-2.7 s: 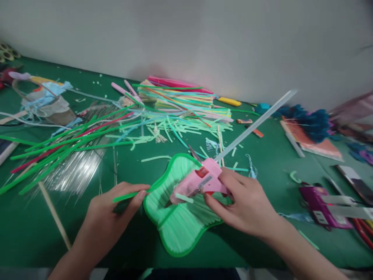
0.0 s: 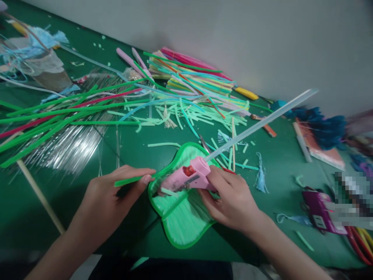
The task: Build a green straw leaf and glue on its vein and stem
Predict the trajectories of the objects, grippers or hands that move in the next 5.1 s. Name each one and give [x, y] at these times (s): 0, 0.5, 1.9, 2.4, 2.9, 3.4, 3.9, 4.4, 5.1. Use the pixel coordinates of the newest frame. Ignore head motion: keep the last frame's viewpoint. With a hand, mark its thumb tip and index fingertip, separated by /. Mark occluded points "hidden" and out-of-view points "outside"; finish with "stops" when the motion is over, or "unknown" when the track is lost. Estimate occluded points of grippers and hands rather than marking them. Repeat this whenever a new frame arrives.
pink hot glue gun: [189, 177] [189, 176] [200, 211] [194, 201] [191, 199] [190, 197] [192, 195] [197, 191] [193, 201]
right hand: [204, 183]/[199, 185] [205, 182]/[199, 183] [203, 198]/[196, 195] [196, 194]/[192, 187] [197, 192]/[189, 181] [198, 193]/[190, 176] [202, 189]/[192, 173] [207, 187]/[197, 171] [200, 197]/[191, 177]

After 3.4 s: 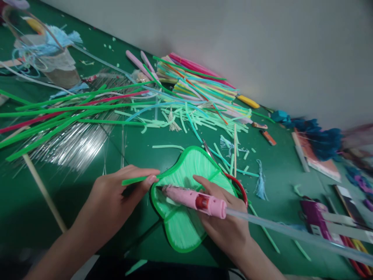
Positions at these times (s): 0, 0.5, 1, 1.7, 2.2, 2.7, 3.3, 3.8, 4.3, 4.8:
pink hot glue gun: [196, 201] [198, 199] [202, 195] [199, 204] [200, 205] [201, 208] [206, 216] [275, 162] [266, 170] [264, 171]
green pipe cleaner strip: [140, 179] [140, 179] [139, 179] [140, 179] [139, 179] [139, 179] [139, 179] [147, 192] [149, 205] [159, 190]
left hand: [156, 179]/[160, 175] [157, 179]/[159, 174] [157, 179]/[160, 174] [155, 179]/[160, 175] [155, 179]/[160, 174] [156, 178]/[160, 173] [156, 178]/[160, 174] [159, 191]/[163, 183] [143, 200]/[161, 189] [150, 202]/[164, 185]
right hand: [202, 196]/[194, 179] [206, 193]/[196, 176] [211, 191]/[201, 175] [203, 201]/[195, 181] [206, 202]/[197, 182] [208, 207]/[197, 185] [212, 212]/[199, 192] [281, 172]/[277, 163] [268, 178]/[268, 163] [138, 244]/[147, 209]

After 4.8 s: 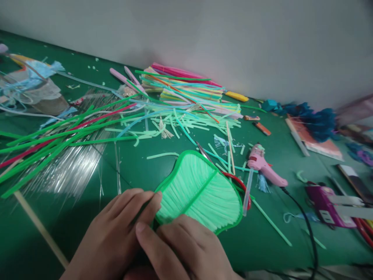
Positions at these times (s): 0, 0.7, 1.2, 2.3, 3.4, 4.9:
green pipe cleaner strip: [156, 204] [175, 207] [167, 210] [158, 210] [159, 211] [155, 208]
left hand: [149, 218]/[161, 197] [143, 195]/[153, 185] [174, 175]/[176, 163] [170, 173]/[178, 169] [174, 177]/[180, 172] [160, 186]/[175, 176]
right hand: [137, 267]/[143, 228] [197, 228]/[193, 222] [188, 219]/[179, 215] [186, 225]/[168, 216] [187, 224]/[169, 214] [179, 222]/[161, 212]

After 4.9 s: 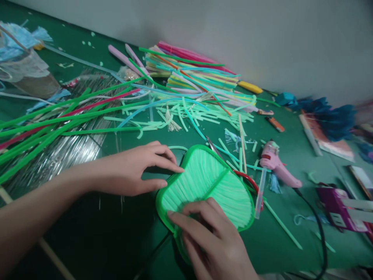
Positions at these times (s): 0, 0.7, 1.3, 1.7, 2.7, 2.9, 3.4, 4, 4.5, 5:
green pipe-cleaner leaf: [206, 197] [205, 197] [206, 197] [205, 198] [205, 199] [205, 199] [206, 197] [206, 197] [206, 205] [213, 187]
left hand: [167, 184]/[183, 173] [167, 192]/[183, 172] [175, 164]/[170, 174] [168, 209]/[173, 182] [166, 212]/[182, 180] [168, 200]/[177, 188] [154, 229]/[176, 220] [153, 260]/[172, 224] [170, 182]/[162, 160] [244, 188]/[202, 154]
right hand: [188, 226]/[169, 214] [186, 228]/[167, 215] [186, 228]/[167, 213] [191, 235]/[165, 215] [193, 238]/[177, 233] [194, 232]/[176, 229] [191, 232]/[177, 230] [191, 242]/[184, 231] [269, 272]/[234, 255] outside/[265, 231]

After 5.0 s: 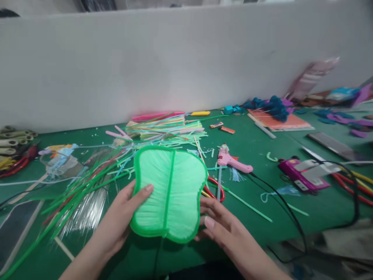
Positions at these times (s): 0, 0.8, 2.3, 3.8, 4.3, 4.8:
green pipe-cleaner leaf: [170, 193] [159, 157] [164, 161] [179, 157] [182, 153] [184, 155]
left hand: [156, 184]/[155, 176] [174, 179]/[154, 162] [176, 184]/[148, 162] [152, 182]/[157, 174] [174, 187]/[170, 194] [173, 190]/[172, 196]
right hand: [202, 216]/[193, 206] [184, 176]/[184, 177] [186, 184]/[183, 184] [183, 193]/[181, 193] [181, 196]/[184, 188] [182, 193]/[182, 187]

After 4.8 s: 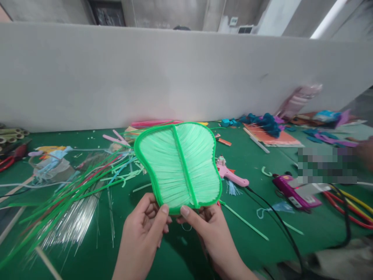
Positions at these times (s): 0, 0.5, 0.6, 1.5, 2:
green pipe-cleaner leaf: [182, 165] [184, 185] [184, 185] [186, 186] [185, 192]
left hand: [171, 202]/[169, 209] [159, 193]/[154, 179] [162, 193]/[159, 182] [157, 194]/[155, 188] [138, 186]/[136, 180]
right hand: [180, 207]/[180, 199] [187, 226]/[189, 217] [186, 228]/[189, 214] [185, 231]/[190, 214] [190, 238]/[189, 217]

